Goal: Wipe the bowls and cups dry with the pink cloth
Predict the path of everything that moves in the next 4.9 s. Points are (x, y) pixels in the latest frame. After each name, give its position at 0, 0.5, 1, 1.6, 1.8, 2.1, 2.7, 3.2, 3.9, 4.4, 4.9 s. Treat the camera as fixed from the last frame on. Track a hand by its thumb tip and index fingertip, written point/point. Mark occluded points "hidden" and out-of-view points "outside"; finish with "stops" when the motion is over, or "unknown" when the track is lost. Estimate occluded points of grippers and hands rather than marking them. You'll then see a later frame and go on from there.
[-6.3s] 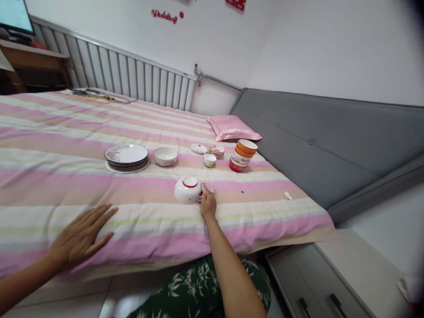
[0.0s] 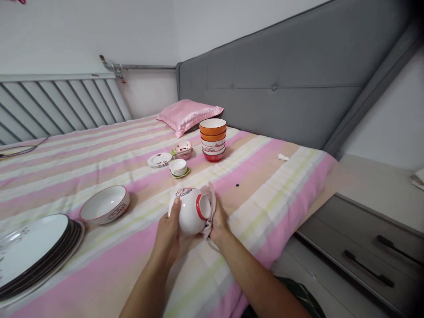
white floral bowl with red rim: (189, 210) (178, 208) (178, 216) (198, 216) (199, 217) (202, 218) (188, 203) (189, 211) (190, 217) (188, 216) (192, 225)
pink cloth: (210, 210) (221, 189) (176, 214) (208, 208) (208, 206) (213, 206) (205, 193) (205, 196) (204, 204) (202, 206) (193, 201)
left hand: (180, 197)/(187, 200) (175, 200)/(180, 207) unknown
right hand: (214, 190)/(201, 191) (239, 169)/(222, 165) (177, 207)/(168, 196) (199, 191)/(193, 192) (199, 201)/(194, 196) (210, 207)/(202, 200) (201, 195)/(197, 181) (201, 198)/(192, 184) (201, 193)/(196, 184) (202, 200)/(194, 190) (208, 206)/(184, 195)

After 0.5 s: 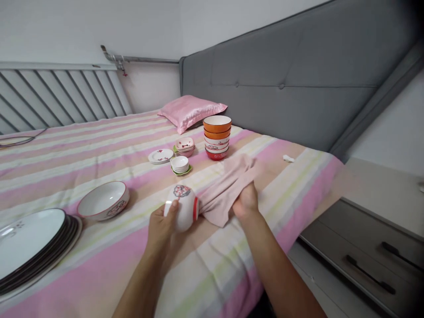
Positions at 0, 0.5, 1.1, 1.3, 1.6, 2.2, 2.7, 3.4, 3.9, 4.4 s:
white floral bowl with red rim: (181, 208) (181, 216) (201, 217) (202, 218) (205, 218) (190, 202) (192, 211) (193, 217) (191, 216) (196, 225)
pink cloth: (227, 189) (179, 214) (212, 209) (212, 207) (217, 206) (209, 193) (209, 196) (208, 204) (206, 206) (197, 200)
right hand: (246, 168)/(228, 164) (181, 207)/(171, 195) (204, 190)/(197, 191) (203, 201)/(197, 195) (214, 207)/(206, 200) (205, 194)/(201, 180) (205, 198)/(196, 182) (206, 192)/(201, 183) (205, 199)/(197, 189) (212, 207)/(187, 194)

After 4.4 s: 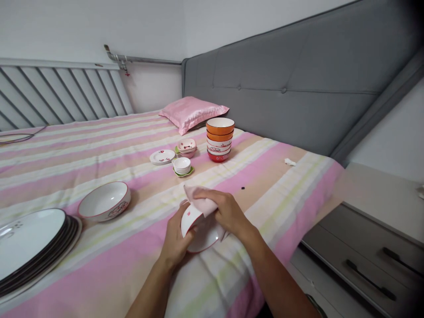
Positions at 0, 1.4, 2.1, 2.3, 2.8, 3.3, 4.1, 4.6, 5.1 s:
white floral bowl with red rim: (201, 228) (201, 225) (198, 226) (194, 221) (187, 217) (186, 215) (188, 219) (189, 217) (188, 222)
pink cloth: (202, 202) (220, 222) (216, 215) (213, 212) (204, 219) (203, 221) (194, 199) (199, 200) (185, 208)
left hand: (197, 224)/(196, 205) (195, 219)/(196, 203) (193, 223)/(192, 202) (185, 220)/(185, 201) (173, 219)/(174, 201) (173, 218)/(172, 197) (193, 221)/(184, 198) (191, 222)/(182, 194) (197, 225)/(186, 196)
right hand: (217, 209)/(193, 196) (215, 206)/(202, 198) (213, 208)/(193, 194) (208, 202)/(194, 190) (199, 203)/(196, 198) (197, 203)/(193, 203) (200, 210)/(184, 199) (205, 210)/(190, 196) (186, 214)/(176, 213)

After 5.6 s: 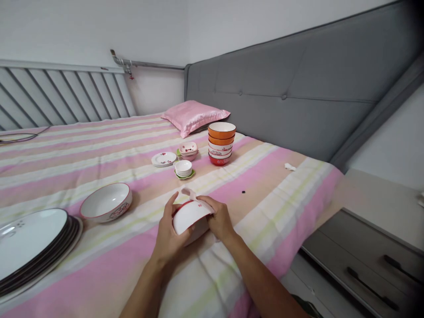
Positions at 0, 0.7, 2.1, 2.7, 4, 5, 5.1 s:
pink cloth: (189, 195) (190, 207) (194, 206) (189, 199) (196, 209) (190, 212) (190, 212)
right hand: (208, 214)/(194, 198) (191, 212)/(180, 211) (201, 209)/(189, 201) (207, 215)/(189, 200) (201, 210)/(189, 201) (195, 214)/(181, 208) (196, 214)/(182, 207)

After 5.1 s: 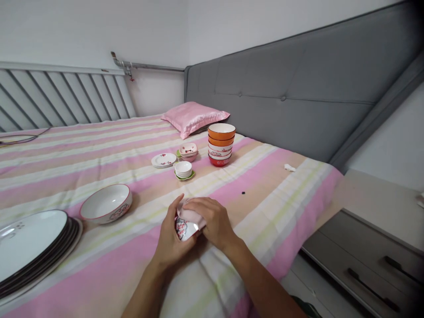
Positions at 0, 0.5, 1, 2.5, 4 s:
pink cloth: (190, 213) (201, 201) (200, 207) (192, 212) (197, 211)
right hand: (196, 215)/(182, 207) (207, 215)/(194, 201) (204, 207)/(193, 199) (198, 207)/(189, 201) (201, 205)/(191, 200)

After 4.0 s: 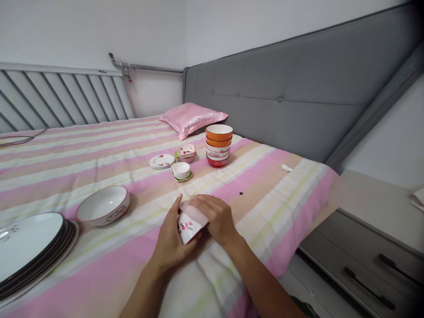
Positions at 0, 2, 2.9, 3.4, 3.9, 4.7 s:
white floral bowl with red rim: (190, 224) (191, 220) hidden hidden (194, 236) (191, 238)
pink cloth: (195, 212) (253, 189) (193, 228) (193, 223) (192, 220) (194, 225)
left hand: (198, 232)/(183, 195) (199, 227)/(195, 202) (144, 208)/(145, 205) (196, 223)/(194, 211) (191, 215)/(182, 205) (187, 230)/(174, 214)
right hand: (199, 206)/(189, 202) (256, 178)/(258, 174) (161, 269)/(149, 242) (198, 212)/(194, 200) (198, 207)/(187, 204) (196, 229)/(200, 209)

